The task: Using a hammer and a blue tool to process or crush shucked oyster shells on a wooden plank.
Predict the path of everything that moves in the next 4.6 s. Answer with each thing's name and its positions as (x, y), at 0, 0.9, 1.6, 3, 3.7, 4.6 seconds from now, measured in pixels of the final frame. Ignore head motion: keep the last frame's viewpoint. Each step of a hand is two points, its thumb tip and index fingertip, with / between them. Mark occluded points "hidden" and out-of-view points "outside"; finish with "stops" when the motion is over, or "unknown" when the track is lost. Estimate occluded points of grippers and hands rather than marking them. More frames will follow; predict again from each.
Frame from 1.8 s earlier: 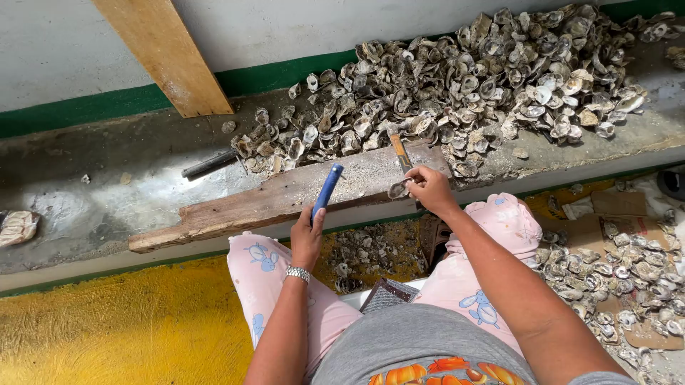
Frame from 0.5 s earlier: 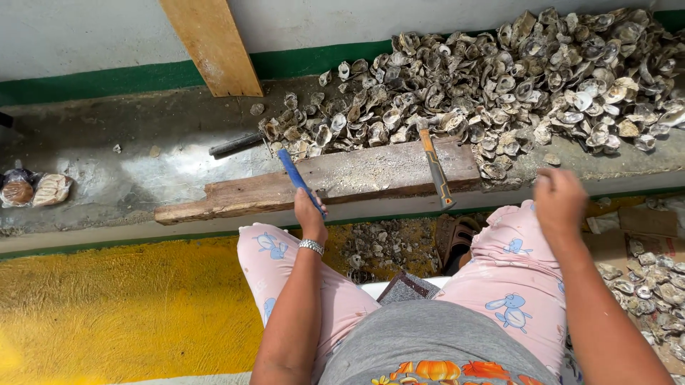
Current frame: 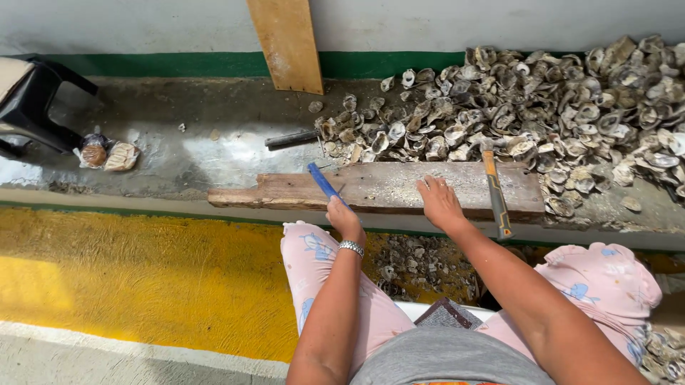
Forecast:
blue-handled tool: (325, 186) (342, 172) (347, 168) (419, 178) (422, 179) (422, 185)
claw hammer with orange and gray handle: (496, 190) (496, 190) (496, 190) (489, 180) (470, 195) (488, 182)
left hand: (333, 198)/(340, 201) (344, 180)/(355, 182) (349, 176)/(360, 178) (408, 192)/(403, 189) (412, 196)/(404, 195) (412, 197)/(405, 198)
right hand: (433, 199)/(419, 181) (436, 215)/(416, 202) (391, 135)/(384, 130) (488, 212)/(507, 200) (477, 233)/(480, 228) (497, 203)/(511, 202)

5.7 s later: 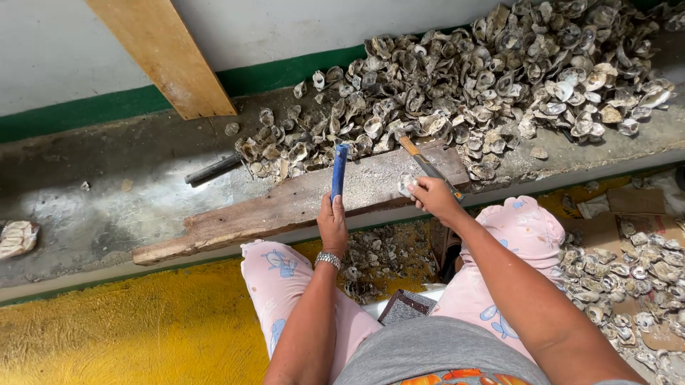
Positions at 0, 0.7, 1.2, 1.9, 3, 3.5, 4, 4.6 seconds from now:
blue-handled tool: (338, 174) (285, 187) (288, 185) (294, 181) (358, 191) (362, 197) (370, 197) (363, 196)
claw hammer with orange and gray handle: (425, 164) (425, 164) (425, 164) hidden (420, 154) (434, 176) (409, 186) (424, 186)
left hand: (337, 195)/(339, 196) (293, 200)/(305, 199) (297, 197)/(308, 195) (301, 192)/(311, 190) (350, 206)/(345, 206) (358, 213)/(350, 213) (367, 219)/(358, 219) (360, 212)/(353, 217)
right hand: (408, 184)/(410, 193) (560, 213)/(562, 215) (346, 146)/(345, 147) (320, 124)/(318, 121) (423, 179)/(432, 177) (437, 216)/(445, 200) (420, 225)/(427, 215) (429, 222)/(436, 211)

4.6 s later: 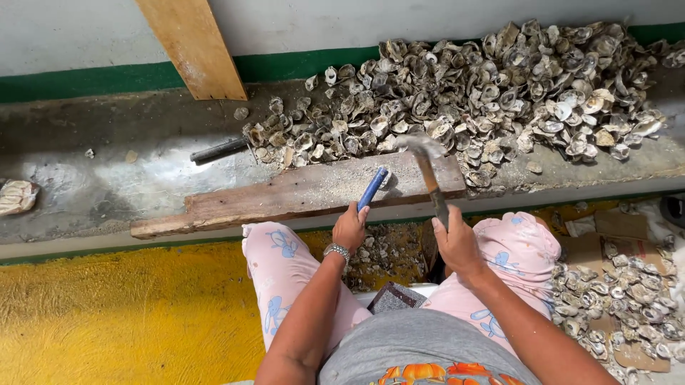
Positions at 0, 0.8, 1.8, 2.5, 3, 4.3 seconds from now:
blue-handled tool: (370, 190) (373, 201) (370, 202) (360, 203) (367, 203) (363, 191)
claw hammer with orange and gray handle: (432, 185) (426, 163) (430, 169) (430, 169) (430, 169) (425, 159)
oyster shell: (383, 179) (383, 179) (406, 195) (418, 194) (403, 192) (382, 179)
left hand: (366, 205)/(358, 210) (365, 216)/(359, 218) (365, 221)/(358, 216) (355, 220)/(352, 220) (362, 222)/(356, 217) (358, 206)/(351, 206)
right hand: (434, 220)/(442, 211) (414, 177)/(426, 156) (406, 191)/(409, 192) (410, 191)/(414, 187) (406, 193)/(409, 182) (420, 187)/(430, 182)

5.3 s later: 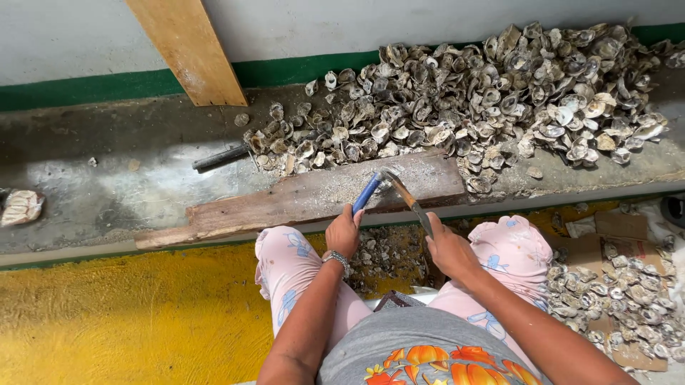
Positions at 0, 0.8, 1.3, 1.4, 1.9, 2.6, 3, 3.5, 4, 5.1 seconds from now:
blue-handled tool: (365, 195) (372, 215) (365, 214) (359, 209) (340, 206) (287, 212) (281, 204) (283, 192) (300, 184) (310, 185)
claw hammer with orange and gray handle: (411, 201) (435, 172) stops
oyster shell: (381, 187) (391, 207) (390, 203) (403, 199) (398, 203) hidden hidden hidden hidden hidden
left hand: (363, 211)/(352, 215) (363, 229)/(353, 227) (360, 233)/(354, 230) (354, 232)/(350, 227) (339, 229)/(339, 227) (310, 219)/(307, 225) (301, 214)/(290, 215) (302, 199)/(297, 206) (317, 192)/(315, 197) (326, 195)/(321, 198)
right hand: (428, 237)/(433, 213) (393, 201)/(390, 200) (393, 199)/(392, 193) (404, 195)/(404, 192) (408, 201)/(405, 194) (566, 266)/(562, 272) (464, 170)/(459, 168) (382, 184)/(381, 182) (340, 103)/(342, 90) (359, 148)/(361, 142)

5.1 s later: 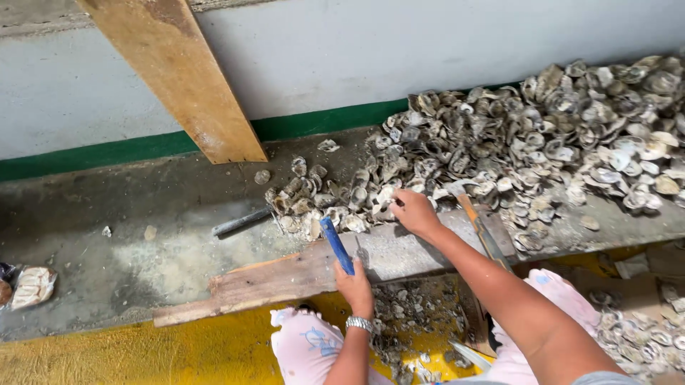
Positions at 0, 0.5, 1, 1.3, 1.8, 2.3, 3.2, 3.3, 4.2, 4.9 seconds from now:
blue-handled tool: (338, 247) (377, 249) (384, 251) (384, 252) (388, 252) (401, 263) (364, 272) (349, 271) (334, 268) (354, 269)
claw hammer with orange and gray handle: (479, 228) (467, 216) (461, 231) (468, 258) (439, 258) (470, 238) (472, 246) stops
oyster shell: (386, 200) (431, 285) (431, 285) (431, 285) (431, 285) (431, 285) (516, 333) (596, 349) hidden hidden
left hand: (357, 259)/(351, 261) (379, 270)/(370, 260) (386, 271)/(373, 256) (386, 270)/(374, 255) (386, 271)/(375, 256) (397, 285)/(387, 267) (369, 294)/(356, 280) (357, 288)/(347, 278) (345, 282)/(344, 282) (360, 285)/(354, 280)
right hand: (391, 206)/(392, 198) (466, 242)/(478, 217) (464, 259)/(470, 247) (469, 289)/(475, 269) (455, 274)/(456, 245) (463, 252)/(471, 241) (493, 281)/(489, 263) (559, 282)/(558, 262) (389, 244)/(384, 235) (414, 247)/(408, 238)

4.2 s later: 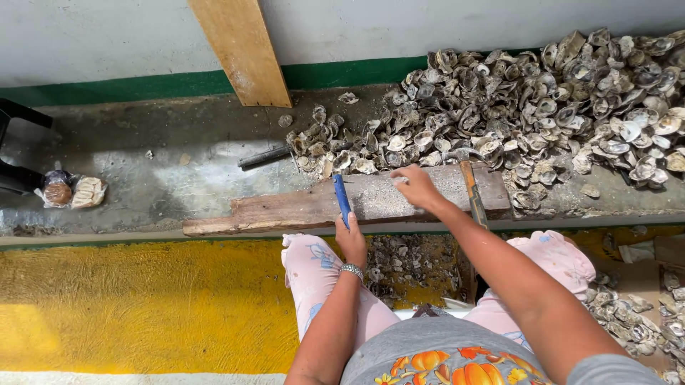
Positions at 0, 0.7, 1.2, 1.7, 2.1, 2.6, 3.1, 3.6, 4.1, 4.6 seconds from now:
blue-handled tool: (342, 201) (359, 200) (376, 200) (387, 191) (384, 195) (390, 200) (400, 211) (390, 220) (382, 209) (410, 217)
claw hammer with orange and gray handle: (473, 194) (473, 194) (466, 191) (490, 175) (448, 203) (433, 202) (464, 186) (454, 190) stops
oyster shell: (399, 180) (407, 191) (406, 186) (406, 186) (406, 186) (406, 186) (406, 186) (407, 191) (420, 194) hidden
left hand: (350, 214)/(350, 216) (363, 213)/(359, 211) (376, 217)/(368, 210) (383, 207)/(376, 201) (379, 212)/(372, 203) (383, 217)/(377, 210) (385, 228)/(382, 214) (367, 233)/(372, 217) (374, 228)/(372, 217) (397, 233)/(388, 221)
right hand: (395, 184)/(392, 177) (418, 193)/(414, 185) (462, 206)/(479, 201) (475, 194)/(486, 188) (450, 220)/(454, 208) (441, 217)/(444, 213) (454, 191)/(465, 184) (409, 187)/(413, 180) (429, 185)/(428, 182) (500, 210)/(498, 205)

